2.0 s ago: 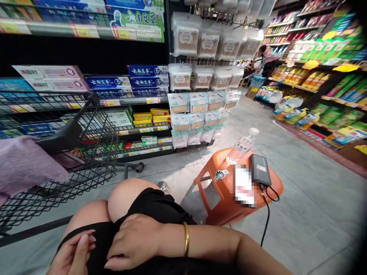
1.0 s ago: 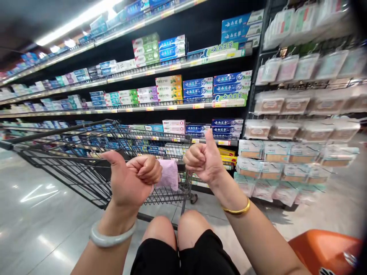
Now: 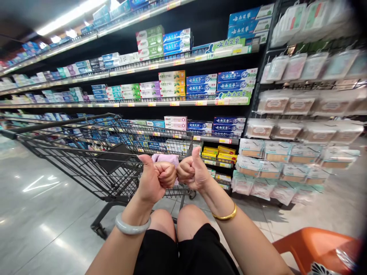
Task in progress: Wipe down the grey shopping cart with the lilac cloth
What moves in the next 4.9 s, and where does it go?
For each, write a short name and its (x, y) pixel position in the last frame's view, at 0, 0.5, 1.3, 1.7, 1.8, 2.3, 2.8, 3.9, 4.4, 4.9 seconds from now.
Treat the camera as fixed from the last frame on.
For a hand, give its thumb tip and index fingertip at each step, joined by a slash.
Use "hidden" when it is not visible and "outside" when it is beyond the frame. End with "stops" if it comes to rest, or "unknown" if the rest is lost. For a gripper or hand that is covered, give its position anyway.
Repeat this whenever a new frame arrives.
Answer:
grey wire shopping cart: (116, 163) (116, 163) (105, 159) (109, 155) (110, 155) (113, 155) (118, 155) (118, 156) (124, 154) (121, 155)
lilac cloth: (166, 162) (166, 162) (164, 173) (155, 171) (167, 172) (156, 171) (156, 172) (151, 165) (157, 168) (163, 168)
left hand: (139, 153)/(159, 178) (134, 164)/(152, 186) (139, 154)/(141, 157) (138, 156)/(136, 161) (138, 155)/(136, 162) (141, 155)/(138, 161) (148, 157)/(145, 163) (140, 155)/(137, 161) (133, 155)/(133, 158) (135, 155)/(136, 158)
right hand: (200, 144)/(194, 172) (181, 154)/(181, 178) (156, 163)/(161, 159) (156, 162)/(153, 158) (166, 163)/(163, 158) (158, 162)/(156, 156) (153, 163)/(159, 161) (150, 159)/(150, 154) (155, 158)/(154, 154) (162, 159)/(157, 156)

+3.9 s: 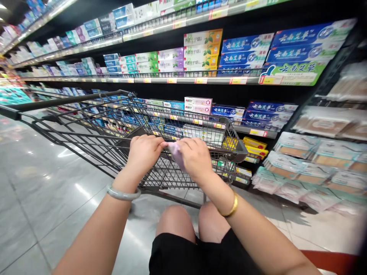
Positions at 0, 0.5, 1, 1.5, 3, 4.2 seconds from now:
grey wire shopping cart: (140, 141) (147, 140) (144, 140) (148, 140) (163, 143) (175, 141)
lilac cloth: (177, 154) (185, 159) (191, 160) (194, 152) (210, 162) (218, 171)
left hand: (165, 143)/(161, 148) (157, 142)/(156, 144) (159, 142)/(159, 144) (182, 148)/(180, 147) (198, 151)/(193, 150) (213, 145)/(204, 146)
right hand: (179, 149)/(177, 143) (186, 149)/(183, 142) (193, 151)/(186, 145) (194, 164)/(187, 161) (215, 153)/(212, 154) (220, 163)/(218, 164)

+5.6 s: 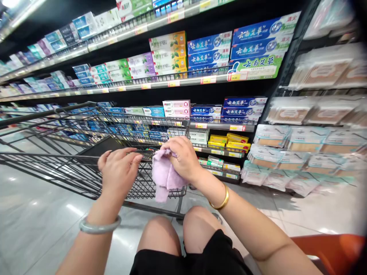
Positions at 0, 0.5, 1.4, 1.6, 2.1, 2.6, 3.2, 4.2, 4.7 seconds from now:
grey wire shopping cart: (109, 153) (110, 153) (118, 152) (123, 153) (127, 156) (122, 157) (117, 156) (114, 155) (105, 163)
lilac cloth: (165, 174) (160, 178) (166, 184) (163, 186) (152, 197) (158, 193) (154, 176) stops
left hand: (141, 157)/(143, 157) (159, 162)/(155, 171) (142, 175)/(147, 175) (140, 171)/(144, 174) (153, 166)/(146, 162) (152, 166)/(146, 164) (150, 167)/(146, 165) (145, 170)/(141, 167) (143, 172)/(140, 171)
right hand: (170, 155)/(161, 154) (169, 150)/(166, 151) (168, 168)/(167, 162) (162, 173)/(161, 168) (152, 199)/(158, 184) (163, 187)/(162, 179) (157, 175)/(156, 168) (158, 172)/(156, 168) (158, 171)/(157, 167)

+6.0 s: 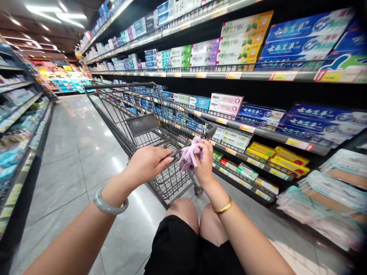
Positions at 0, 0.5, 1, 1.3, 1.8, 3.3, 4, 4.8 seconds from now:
grey wire shopping cart: (150, 137) (151, 138) (143, 142) (144, 142) (143, 143) (137, 140) (138, 138) (129, 142)
lilac cloth: (190, 155) (188, 159) (171, 170) (156, 170) (144, 190) (152, 191) (169, 169) (160, 184)
left hand: (173, 158)/(173, 154) (158, 164)/(161, 157) (136, 171)/(141, 164) (141, 168)/(140, 164) (147, 165)/(146, 163) (138, 159)/(132, 151) (176, 150)/(165, 153) (159, 155)/(150, 156)
right hand: (195, 153)/(194, 148) (194, 153)/(192, 149) (180, 167)/(174, 164) (166, 169)/(157, 167) (150, 189)/(144, 189) (155, 185)/(152, 183) (174, 166)/(168, 163) (163, 182)/(159, 180)

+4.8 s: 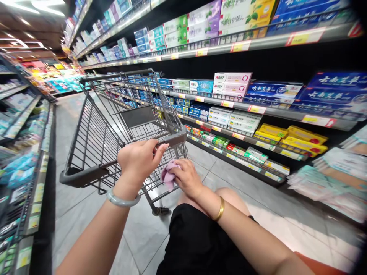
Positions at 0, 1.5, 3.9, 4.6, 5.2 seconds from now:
grey wire shopping cart: (131, 134) (134, 130) (137, 131) (134, 132) (130, 143)
lilac cloth: (169, 174) (164, 167) (154, 176) (140, 186) (134, 204)
left hand: (165, 145)/(155, 147) (148, 148)/(144, 151) (145, 153)/(137, 160) (121, 174)/(113, 181) (101, 191)/(95, 201)
right hand: (172, 172)/(167, 170) (169, 169)/(166, 167) (158, 162)/(158, 156) (142, 176)/(141, 169) (139, 195)/(133, 188)

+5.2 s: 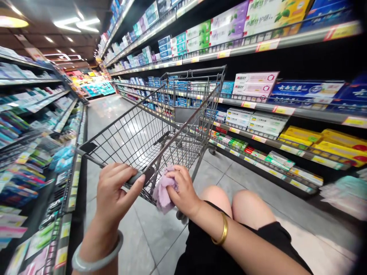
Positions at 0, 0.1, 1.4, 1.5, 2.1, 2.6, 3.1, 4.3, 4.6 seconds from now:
grey wire shopping cart: (163, 136) (165, 136) (167, 133) (168, 133) (171, 135) (170, 137) (176, 135) (177, 140) (176, 142)
lilac cloth: (165, 191) (154, 188) (171, 198) (167, 192) (153, 176) (154, 171) (160, 156) (150, 189) (159, 190)
left hand: (143, 175)/(137, 183) (144, 175)/(140, 178) (156, 158)/(154, 162) (155, 159)/(152, 163) (141, 172)/(144, 168) (130, 180)/(135, 174) (123, 181)/(133, 172) (141, 162)/(139, 156) (161, 157)/(160, 156)
right hand: (168, 183)/(164, 176) (160, 183)/(156, 174) (172, 193)/(168, 187) (170, 188)/(167, 181) (157, 178)/(152, 171) (156, 168)/(149, 160) (159, 152)/(155, 143) (152, 188)/(147, 182) (157, 183)/(154, 180)

